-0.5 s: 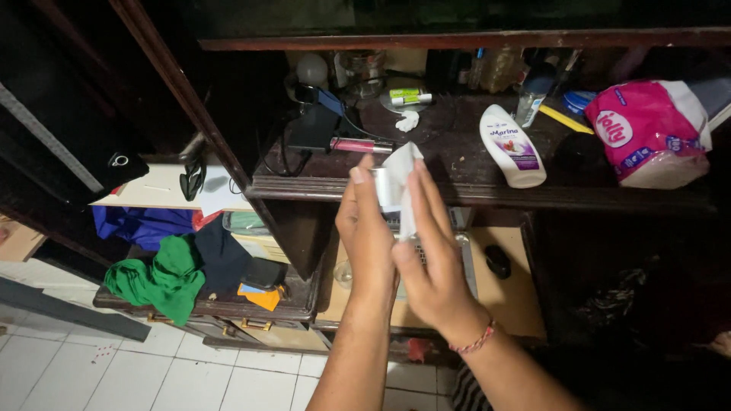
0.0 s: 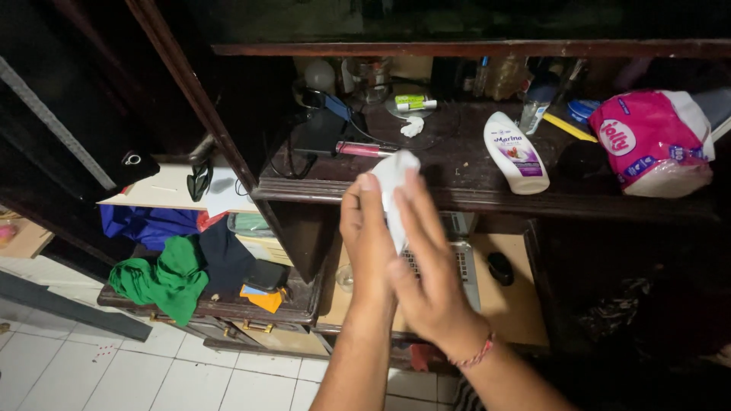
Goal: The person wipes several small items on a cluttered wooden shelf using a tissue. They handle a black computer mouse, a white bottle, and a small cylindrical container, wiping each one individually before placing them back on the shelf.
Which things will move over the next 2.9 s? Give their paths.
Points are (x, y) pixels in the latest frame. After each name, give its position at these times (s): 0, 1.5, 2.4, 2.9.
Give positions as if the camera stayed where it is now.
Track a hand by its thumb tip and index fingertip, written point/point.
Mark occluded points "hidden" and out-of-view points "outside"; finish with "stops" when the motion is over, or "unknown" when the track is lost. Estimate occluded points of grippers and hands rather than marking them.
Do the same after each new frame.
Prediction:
white tissue: (395, 188) (401, 191) (414, 192) (415, 197)
left hand: (365, 180)/(380, 183) (359, 179)/(386, 191) (390, 183)/(386, 185) (380, 170)/(405, 189)
right hand: (394, 260)/(398, 193) (393, 270)/(410, 199) (411, 264)/(429, 190) (408, 269)/(420, 196)

